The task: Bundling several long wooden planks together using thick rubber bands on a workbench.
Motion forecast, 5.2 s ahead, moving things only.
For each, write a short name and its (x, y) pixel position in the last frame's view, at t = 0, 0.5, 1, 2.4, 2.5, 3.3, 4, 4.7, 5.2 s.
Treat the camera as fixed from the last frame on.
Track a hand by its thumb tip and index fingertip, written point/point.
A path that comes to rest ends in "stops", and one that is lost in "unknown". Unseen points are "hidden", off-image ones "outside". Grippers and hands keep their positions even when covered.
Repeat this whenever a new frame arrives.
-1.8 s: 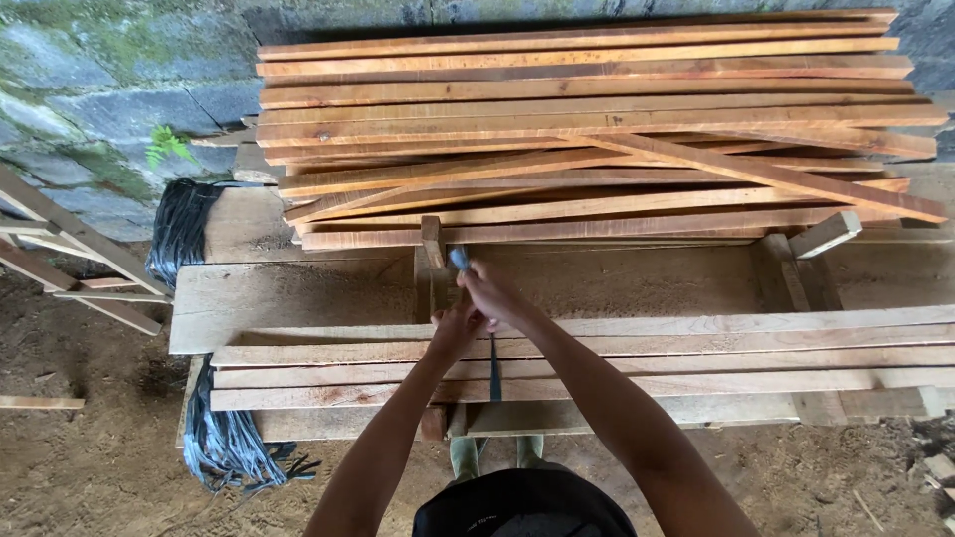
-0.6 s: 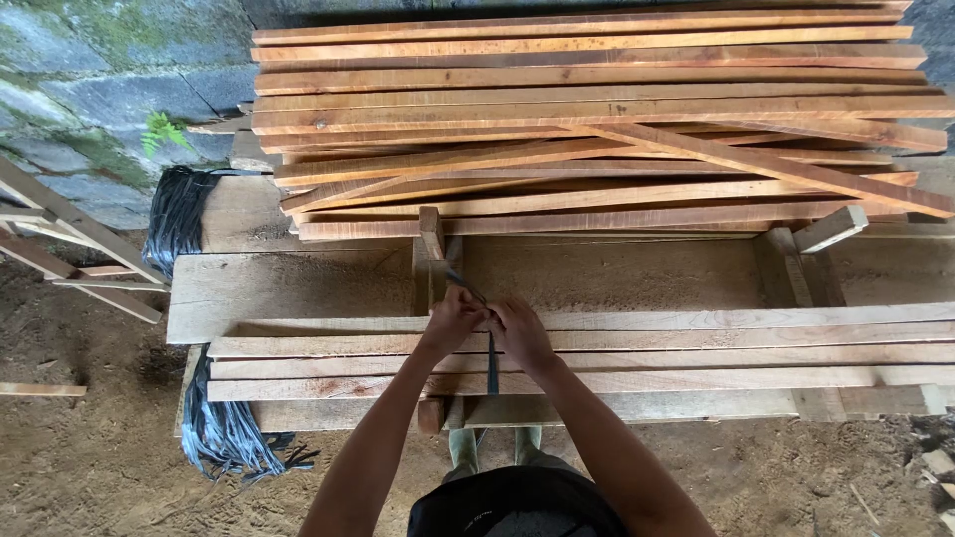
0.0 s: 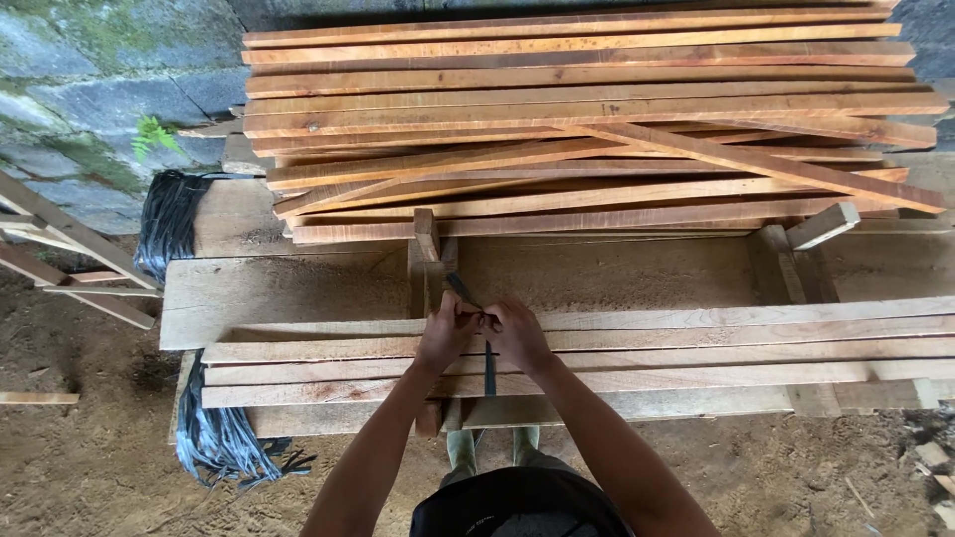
left hand: (479, 318)/(459, 309) (476, 316)/(459, 307) (478, 320)/(478, 309) (478, 328)/(476, 322) (476, 330)/(473, 323) (479, 325)/(475, 322) (478, 319)/(473, 318) (478, 325)/(472, 324) (427, 308)/(424, 308)
right hand: (481, 325)/(489, 316) (484, 316)/(486, 314) (485, 308)/(491, 315) (487, 303)/(493, 302) (490, 303)/(494, 300) (487, 294)/(489, 296) (472, 271)/(474, 283) (472, 262)/(479, 282) (498, 278)/(518, 313)

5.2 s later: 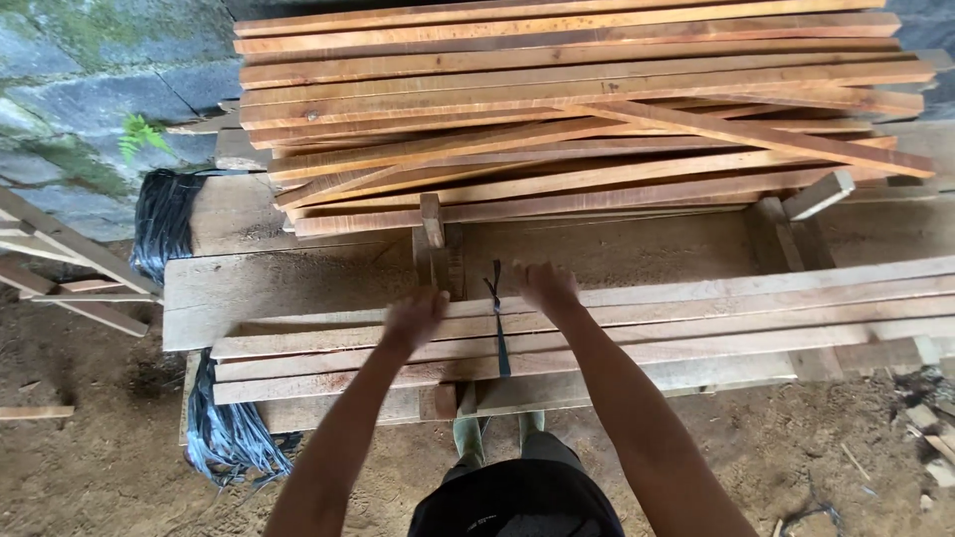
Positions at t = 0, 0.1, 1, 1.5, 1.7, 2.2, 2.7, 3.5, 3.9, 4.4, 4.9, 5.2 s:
black rubber strip: hidden hidden hidden hidden hidden hidden hidden hidden hidden (168, 445) (284, 352) (377, 346)
left hand: (447, 294)/(443, 295) (433, 290)/(421, 313) (424, 296)/(414, 291) (430, 344)/(409, 310) (437, 355)/(412, 313) (428, 390)/(409, 334) (385, 383)/(388, 352) (217, 368)/(216, 371) (199, 380)/(213, 374) (187, 382)/(208, 381) (331, 393)/(336, 386) (420, 411)/(420, 400)
right hand: (515, 262)/(535, 296) (516, 272)/(540, 308) (524, 286)/(534, 279) (523, 330)/(542, 291) (523, 337)/(547, 301) (405, 352)/(419, 339) (409, 346)/(438, 318) (410, 348)/(424, 316) (413, 344)/(426, 317) (411, 344)/(431, 327) (396, 356)/(397, 348) (420, 380)/(410, 375)

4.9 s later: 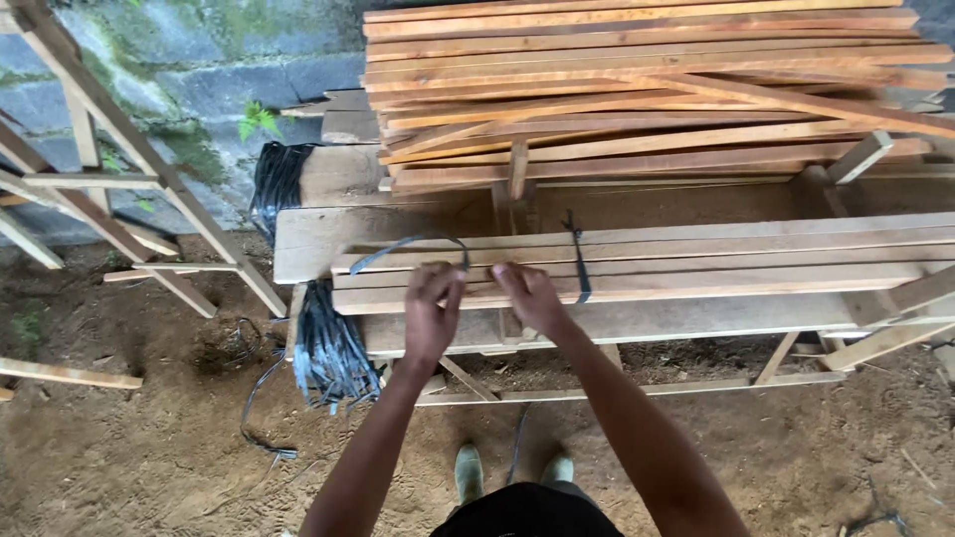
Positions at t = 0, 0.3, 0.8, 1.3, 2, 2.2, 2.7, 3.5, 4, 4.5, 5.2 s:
black rubber strip: (425, 239) (502, 237) (531, 252) (551, 232) (581, 189) (606, 185) (691, 192) (809, 238) (826, 219) (834, 220) (845, 218)
left hand: (460, 276)/(463, 273) (533, 297)/(533, 288) (610, 260)/(612, 249) (572, 234)/(579, 230) (562, 184)/(567, 182) (570, 182)/(574, 180) (651, 194)/(650, 196) (761, 235)/(755, 237) (730, 230)/(719, 234) (730, 245)/(724, 241) (731, 241)/(726, 237)
right hand: (500, 268)/(495, 270) (539, 263)/(524, 269) (610, 269)/(594, 272) (664, 251)/(652, 256) (720, 213)/(718, 214) (756, 206)/(754, 203) (835, 204)/(830, 200) (796, 233)/(787, 216) (810, 222)/(801, 218) stops

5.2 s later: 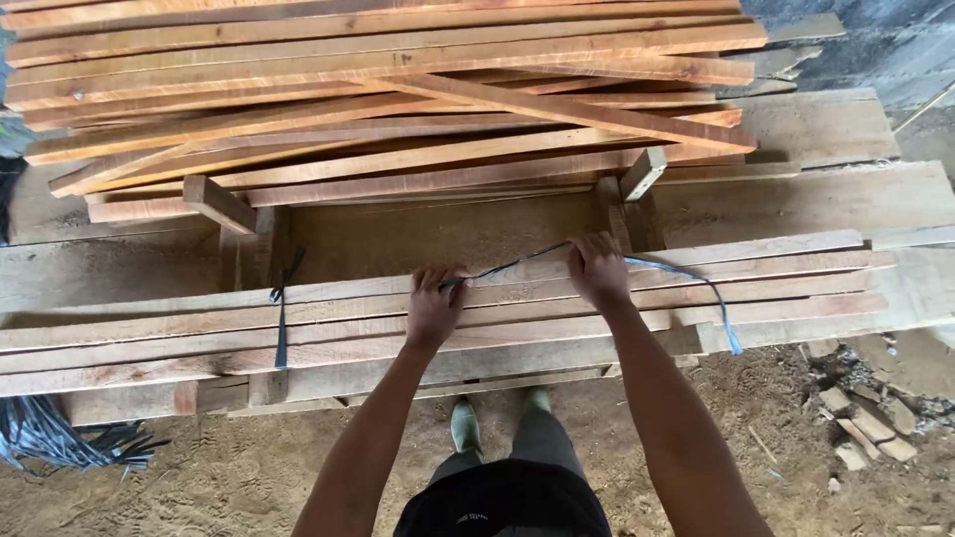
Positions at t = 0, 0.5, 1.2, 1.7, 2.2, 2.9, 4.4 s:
black rubber strip: (600, 252) (606, 263) (646, 253) (671, 252) (662, 249) (658, 239) (615, 303)
left hand: (468, 284)/(465, 278) (472, 287)/(471, 278) (519, 284)/(520, 270) (524, 325)/(532, 313) (520, 354)/(513, 334) (547, 329)/(539, 313) (607, 404)/(603, 400)
right hand: (574, 248)/(570, 239) (565, 276)/(566, 249) (601, 245)/(601, 243) (595, 229)/(594, 227) (592, 234)/(587, 228) (595, 239)/(588, 236) (623, 327)/(626, 298)

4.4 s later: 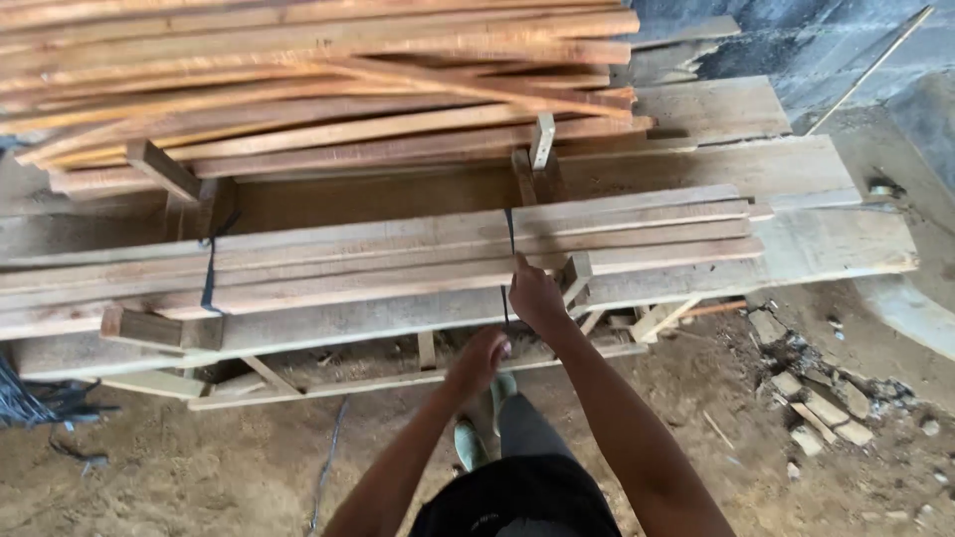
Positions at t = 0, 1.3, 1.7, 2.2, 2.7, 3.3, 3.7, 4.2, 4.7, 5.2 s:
black rubber strip: (510, 254) (488, 223) (489, 220) (491, 222) (488, 225) (493, 223) (492, 229) (489, 227) stops
left hand: (505, 348)/(503, 346) (478, 189)/(481, 197) (481, 192)/(487, 190) (492, 204)/(483, 198) (491, 207)/(491, 199) (495, 217)/(491, 212) (493, 212)/(494, 208) (498, 221)/(485, 210) (486, 202)/(475, 201) (489, 199)/(488, 197)
right hand: (518, 276)/(522, 250) (499, 188)/(497, 192) (502, 177)/(495, 186) (507, 178)/(501, 180) (495, 194)/(490, 191) (505, 183)/(496, 187) (510, 190)/(503, 197) (506, 189)/(498, 195) stops

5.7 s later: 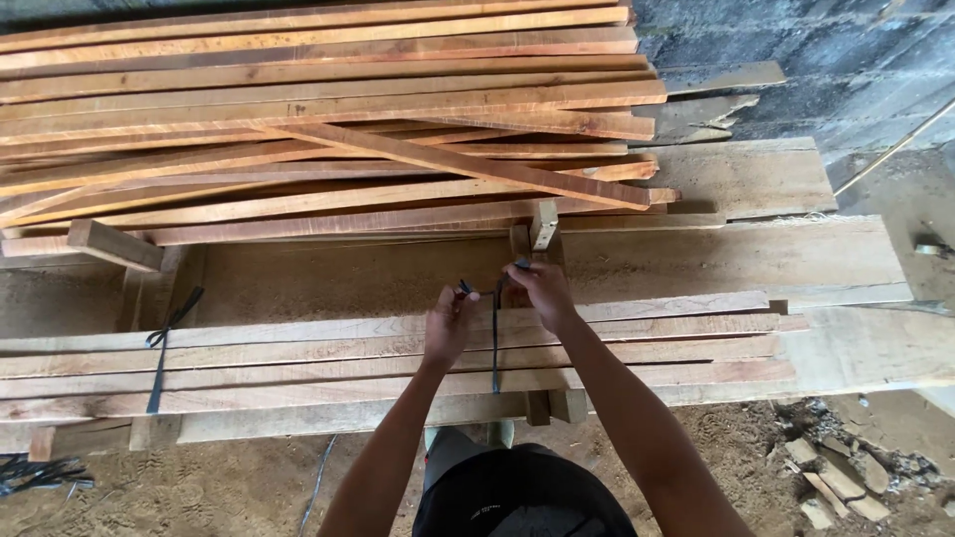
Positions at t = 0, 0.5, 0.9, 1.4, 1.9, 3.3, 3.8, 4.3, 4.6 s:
left hand: (475, 296)/(468, 302) (493, 305)/(484, 298) (490, 306)/(488, 300) (487, 303)/(483, 300) (487, 303)/(486, 301) (489, 309)/(494, 302) (487, 318)/(496, 323) (497, 338)/(495, 333) (503, 333)/(503, 325)
right hand: (508, 271)/(504, 271) (510, 282)/(503, 276) (503, 279)/(503, 281) (510, 263)/(513, 274) (497, 284)/(499, 285) (494, 281)/(503, 292) (491, 276)/(506, 280) (489, 272)/(503, 273) (502, 266)/(508, 279)

